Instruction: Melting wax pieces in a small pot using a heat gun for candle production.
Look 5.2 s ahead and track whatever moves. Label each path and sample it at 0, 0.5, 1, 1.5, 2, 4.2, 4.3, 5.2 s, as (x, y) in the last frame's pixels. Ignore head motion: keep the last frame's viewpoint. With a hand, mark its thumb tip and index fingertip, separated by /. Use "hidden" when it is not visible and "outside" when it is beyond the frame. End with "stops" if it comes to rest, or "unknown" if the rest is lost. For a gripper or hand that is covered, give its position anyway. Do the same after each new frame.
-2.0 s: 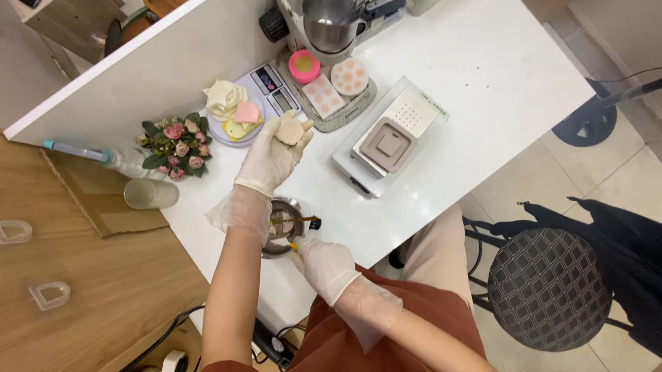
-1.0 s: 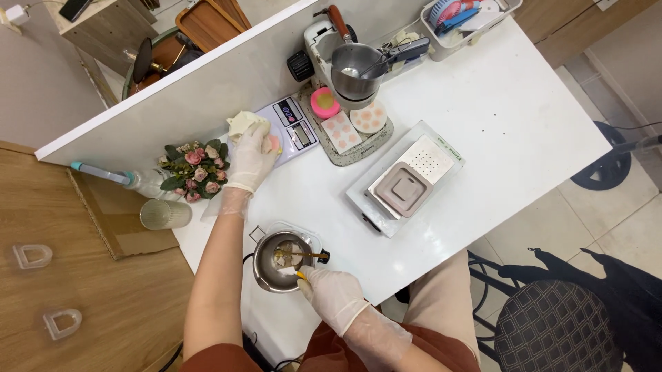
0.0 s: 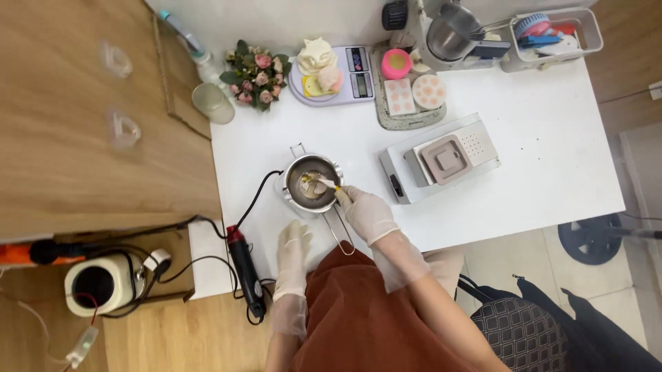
yellow craft knife: (335, 187) (336, 185) (334, 197) (344, 200) (353, 204) (475, 142) (469, 140) (468, 130)
small steel melting pot with wire handle: (312, 183) (308, 189) (304, 186) (299, 187) (303, 185) (308, 187) stops
left hand: (293, 223)/(297, 222) (318, 216)/(342, 220) stops
right hand: (340, 193)/(343, 192) (336, 196)/(340, 194) (331, 216)/(334, 220) (345, 218)/(346, 215) (340, 218)/(351, 216) (496, 135)/(492, 138) (492, 132)/(492, 129) (355, 84)/(352, 39)

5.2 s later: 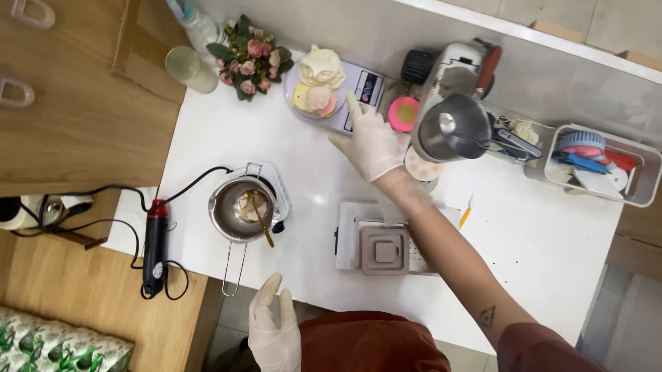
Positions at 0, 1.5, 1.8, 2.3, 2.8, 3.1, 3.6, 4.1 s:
left hand: (287, 295)/(276, 279) (256, 300)/(243, 287) (259, 301)/(249, 285) (311, 293)/(306, 275) (368, 289)/(351, 246) (371, 284)/(353, 243) (362, 301)/(340, 276) (273, 316)/(263, 319)
right hand: (331, 141)/(347, 92) (321, 119)/(315, 86) (341, 171)/(335, 139) (418, 272)/(422, 256) (401, 280)/(412, 253) (401, 285)/(412, 258) (426, 291)/(426, 268) (304, 285)/(302, 274)

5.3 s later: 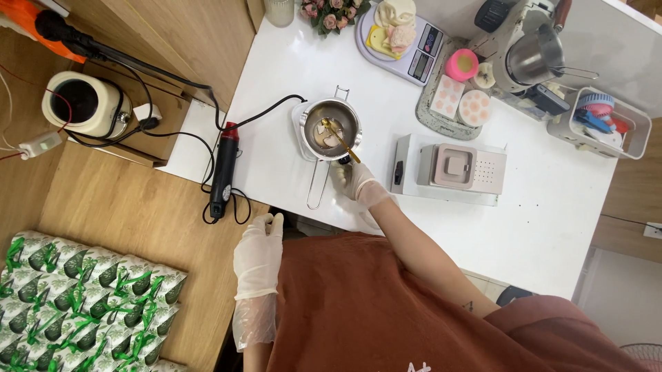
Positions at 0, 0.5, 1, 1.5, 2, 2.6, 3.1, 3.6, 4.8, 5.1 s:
gold spoon: (342, 142) (342, 142) (343, 142) (324, 127) (346, 143) (335, 151) (342, 149) (325, 157) (324, 156) (332, 152)
left hand: (279, 217)/(268, 220) (284, 218)/(272, 220) (314, 200)/(301, 192) (317, 178)/(333, 184) (323, 175)/(342, 180) (330, 174)/(347, 176) (334, 175)/(353, 176) (337, 175)/(353, 176) (337, 175)/(348, 171) (339, 176)/(353, 179)
right hand: (347, 155)/(340, 162) (352, 155)/(336, 167) (362, 154)/(365, 152) (328, 117)/(331, 118) (361, 139)/(355, 145) (349, 155)/(347, 165) (358, 156)/(353, 165) (343, 162)/(341, 170) (336, 161)/(337, 169) (344, 157)/(346, 164)

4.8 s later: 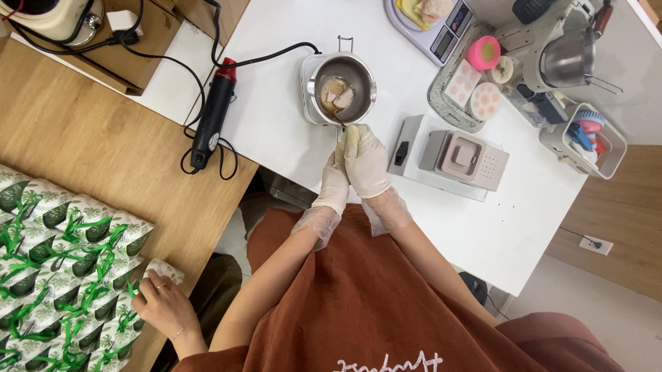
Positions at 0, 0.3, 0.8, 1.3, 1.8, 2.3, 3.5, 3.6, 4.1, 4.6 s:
gold spoon: (339, 121) (348, 118) (350, 117) (371, 113) (370, 112) (372, 105) (370, 101) (372, 92) (346, 87) (336, 91)
left hand: (339, 146)/(349, 144) (339, 148)/(352, 154) (336, 145)/(349, 153) (330, 144)/(349, 157) (329, 143)/(347, 156) (328, 142)/(347, 156) (324, 143)/(342, 158) stops
right hand: (350, 130)/(348, 139) (360, 126)/(358, 135) (361, 125)/(356, 138) (384, 97)/(373, 119) (387, 92)/(379, 112) (385, 82)/(377, 101) (383, 85)/(372, 107) (383, 83)/(375, 101) (360, 84)/(352, 106) (351, 73)/(346, 91)

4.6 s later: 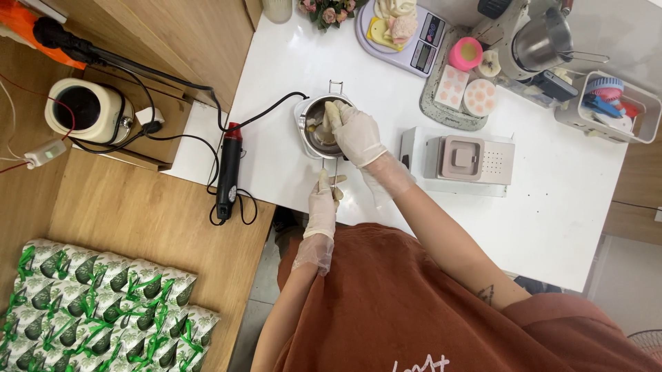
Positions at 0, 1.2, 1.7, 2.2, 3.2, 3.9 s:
gold spoon: (318, 125) (310, 118) (327, 127) (341, 119) stops
left hand: (323, 170)/(345, 180) (324, 171)/(346, 180) (323, 169)/(345, 178) (322, 170)/(345, 180) (321, 169)/(344, 181) (240, 196)/(203, 195)
right hand: (329, 105)/(330, 122) (309, 106)/(317, 111) (320, 99)/(329, 118) (346, 105)/(350, 118) (359, 102)/(350, 109) (383, 121)/(384, 106)

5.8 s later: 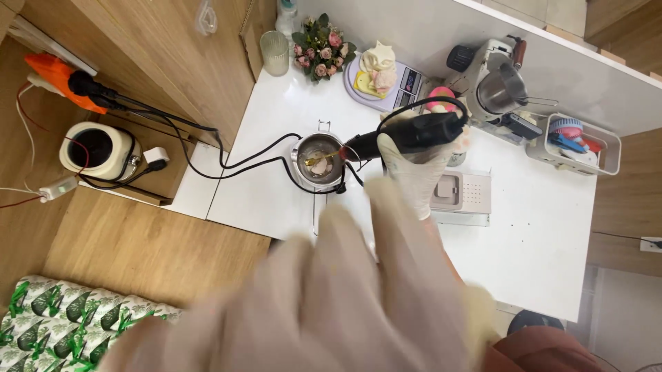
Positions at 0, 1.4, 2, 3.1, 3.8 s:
black and red heat gun: (403, 137) (398, 148) (384, 147) (376, 145) (372, 146)
left hand: (471, 210)/outside (340, 238)/(335, 235) (330, 238)/(326, 238) (329, 238)/(324, 230) (327, 241)/(323, 231)
right hand: (376, 136)/(424, 108) (393, 140)/(411, 130) (369, 146)/(386, 130) (358, 147)/(375, 130) (356, 147)/(373, 130)

